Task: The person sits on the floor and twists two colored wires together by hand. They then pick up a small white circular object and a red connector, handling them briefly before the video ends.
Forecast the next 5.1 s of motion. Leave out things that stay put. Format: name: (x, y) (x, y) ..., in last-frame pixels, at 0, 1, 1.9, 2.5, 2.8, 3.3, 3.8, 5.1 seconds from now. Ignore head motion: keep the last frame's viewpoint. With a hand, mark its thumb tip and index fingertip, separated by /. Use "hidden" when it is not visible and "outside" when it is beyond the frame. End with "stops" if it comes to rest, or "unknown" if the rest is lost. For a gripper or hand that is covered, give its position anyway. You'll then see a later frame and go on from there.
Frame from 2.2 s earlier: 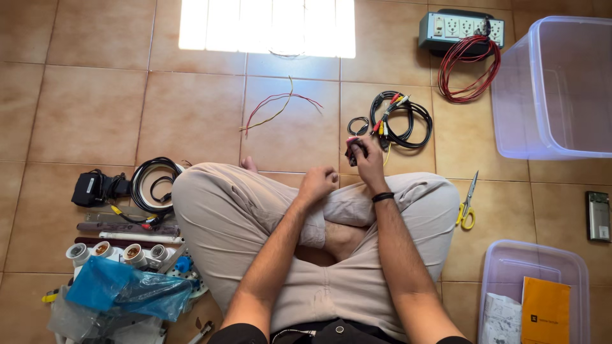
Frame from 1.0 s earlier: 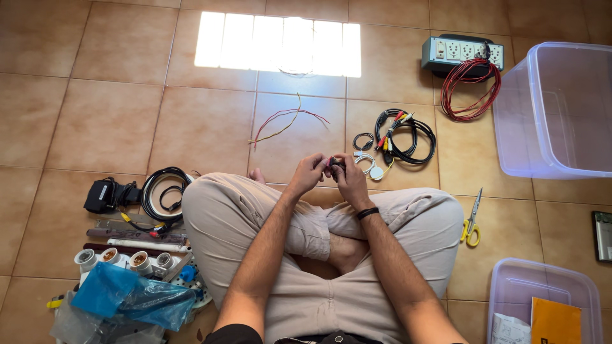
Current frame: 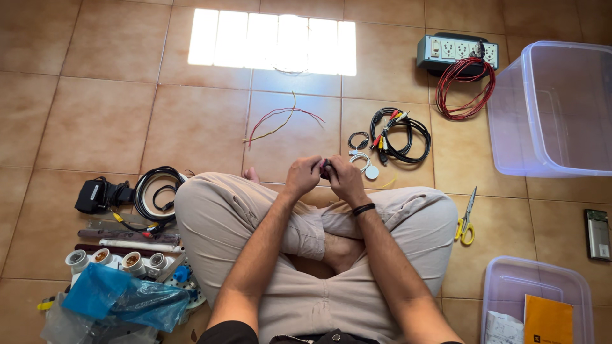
dark patterned cloth rag: (325, 170) (338, 159) (365, 147) (341, 158) (378, 153) (406, 163) (400, 170) (309, 184)
thin yellow wire: (371, 185) (330, 156) (331, 154) (316, 155) (313, 148) (293, 142) (301, 151) (301, 151)
thin red wire: (281, 110) (281, 110) (281, 110) (281, 110) (281, 110) (281, 110) (281, 108) (331, 179)
left hand: (320, 161)/(319, 166) (310, 148)/(308, 157) (295, 151)/(294, 160) (278, 144)/(281, 154) (258, 138)/(264, 148) (261, 146)/(261, 151) (249, 147)/(248, 142) (299, 176)/(296, 177)
right hand: (328, 166)/(327, 164) (340, 158)/(338, 158) (370, 155)/(366, 143) (343, 157)/(340, 156) (383, 156)/(378, 152) (406, 158)/(406, 158) (400, 164)/(401, 163) (313, 180)/(308, 175)

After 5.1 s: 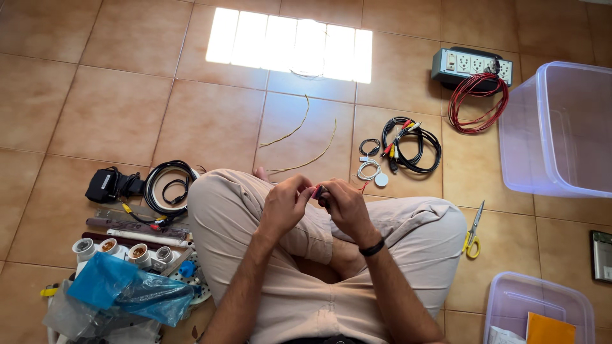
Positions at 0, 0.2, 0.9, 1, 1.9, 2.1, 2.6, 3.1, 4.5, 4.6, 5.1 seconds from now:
dark patterned cloth rag: (321, 195) (343, 189) (334, 194) (351, 189) (334, 185) (313, 201) (396, 172) (388, 177) (380, 180) (379, 181) (319, 218)
thin red wire: (344, 192) (329, 194) (323, 190) (332, 186) (325, 193) (308, 192) (335, 162) (321, 129) (318, 157) stops
thin yellow wire: (295, 131) (295, 131) (295, 131) (295, 131) (295, 131) (295, 131) (295, 131) (295, 131) (289, 137) (285, 125) (315, 215)
left hand: (311, 186)/(308, 188) (318, 193)/(313, 199) (318, 189)/(313, 197) (312, 188)/(307, 197) (313, 190)/(310, 195) (304, 183)/(300, 190) (277, 161)/(278, 169) (299, 148)/(301, 153) (262, 148)/(263, 146) (270, 142)/(268, 141) (316, 212)/(319, 207)
right hand: (325, 192)/(320, 186) (347, 177)/(341, 177) (337, 189)/(335, 191) (354, 184)/(349, 186) (350, 188)/(337, 182) (318, 196)/(312, 195) (405, 169)/(402, 167) (392, 169)/(391, 172) (382, 176)/(383, 173) (382, 175)/(381, 171) (321, 216)/(318, 197)

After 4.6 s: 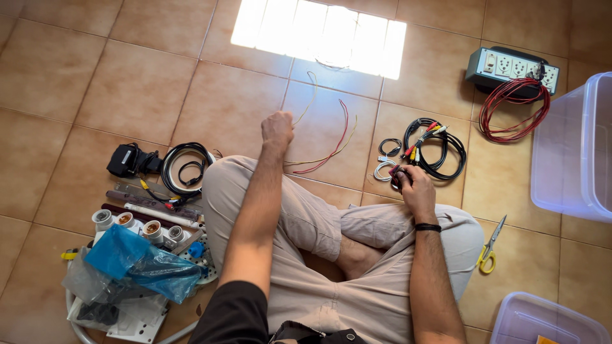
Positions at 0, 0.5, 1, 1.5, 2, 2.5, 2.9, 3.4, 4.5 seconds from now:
dark patterned cloth rag: (398, 178) (329, 207) (344, 195) (335, 209) (413, 195) (329, 211) (399, 188) (333, 200) (333, 200)
thin yellow wire: (306, 110) (329, 211) (335, 211) (330, 217) (361, 204) (329, 215) (317, 190) (307, 167) (325, 164)
left hand: (289, 126)/(287, 125) (329, 204)/(332, 199) (328, 210)/(326, 209) (324, 206)/(321, 207) (308, 207)/(303, 210) (325, 207)/(323, 208) (255, 164)/(256, 169) (318, 160)/(317, 159) (315, 171)/(318, 164)
right hand: (401, 172)/(401, 168) (334, 209)/(332, 190) (353, 201)/(342, 183) (338, 209)/(338, 211) (425, 195)/(417, 189) (337, 214)/(332, 206) (401, 188)/(403, 184) (353, 157)/(346, 154) (334, 168)/(326, 155)

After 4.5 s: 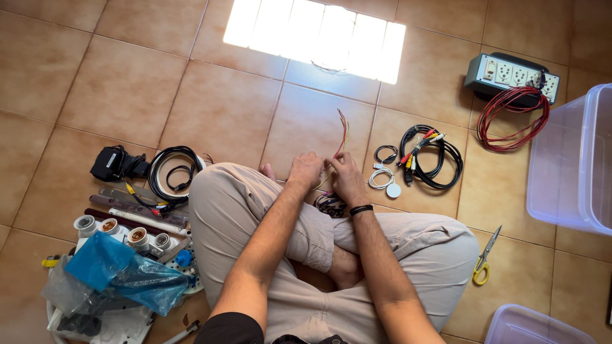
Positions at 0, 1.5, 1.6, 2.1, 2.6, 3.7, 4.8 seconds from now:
thin yellow wire: (336, 158) (356, 187) (356, 189) (372, 176) (367, 174) (361, 190) (359, 184)
thin red wire: (337, 153) (352, 178) (351, 181) (365, 169) (361, 169) (353, 185) (351, 177)
thin yellow wire: (328, 172) (352, 176) (352, 177) (366, 166) (361, 164) (354, 180) (351, 175)
left hand: (317, 175)/(319, 167) (335, 175)/(344, 180) (336, 170)/(349, 182) (326, 162)/(339, 170) (328, 169)/(338, 172) (337, 184)/(334, 191) (332, 173)/(339, 177)
right hand: (337, 174)/(329, 160) (370, 179)/(370, 179) (373, 179)/(374, 179) (402, 175)/(401, 176) (388, 180)/(388, 173) (357, 194)/(366, 166) (369, 177)/(368, 176)

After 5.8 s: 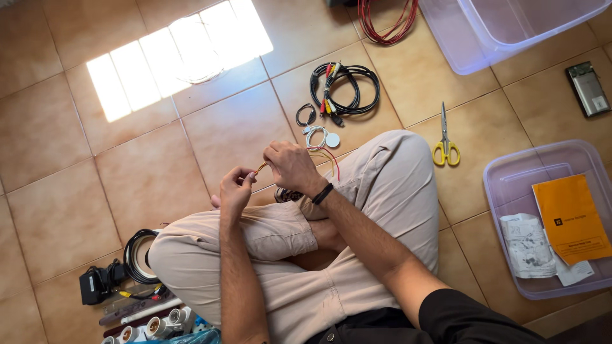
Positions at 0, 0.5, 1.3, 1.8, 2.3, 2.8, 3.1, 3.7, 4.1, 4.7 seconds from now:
left hand: (253, 173)/(254, 173) (248, 171)/(253, 172) (241, 175)/(244, 179) (238, 179)/(240, 183) (259, 174)/(265, 177) (234, 168)/(239, 180) (228, 170)/(235, 181) (240, 172)/(245, 182) (242, 174)/(248, 185) (245, 174)/(258, 183)
right hand: (272, 161)/(269, 159) (265, 161)/(269, 160) (266, 161)/(270, 161) (268, 159)/(269, 159) (260, 172)/(260, 166) (296, 148)/(291, 151) (299, 153)/(293, 149) (289, 157)/(289, 152) (269, 163)/(267, 162) (264, 169)/(261, 157)

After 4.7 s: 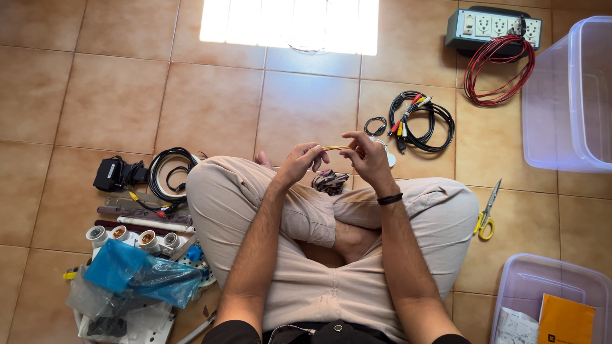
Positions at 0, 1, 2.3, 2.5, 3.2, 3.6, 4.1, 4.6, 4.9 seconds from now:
thin yellow wire: (334, 147) (347, 137) (347, 136) (346, 135) (348, 134) (347, 135) (341, 148) (340, 145) (333, 147)
thin red wire: (334, 149) (347, 139) (347, 138) (346, 137) (348, 136) (347, 137) (341, 149) (340, 146) (333, 149)
thin yellow wire: (334, 146) (347, 136) (347, 135) (346, 134) (348, 133) (347, 134) (340, 148) (339, 145) (332, 146)
left hand: (319, 146)/(325, 160) (318, 149)/(321, 153) (316, 151)/(316, 156) (315, 150)/(315, 152) (314, 145)/(315, 153) (315, 146)/(316, 153) (326, 148)/(332, 154) (323, 148)/(331, 149) (320, 151)/(336, 153)
right hand: (342, 150)/(344, 138) (368, 140)/(370, 139) (373, 138)/(375, 133) (376, 137)/(378, 132) (375, 137)/(377, 133) (378, 135)/(380, 133) (353, 146)/(353, 145) (350, 144)/(350, 141) (344, 144)/(343, 143)

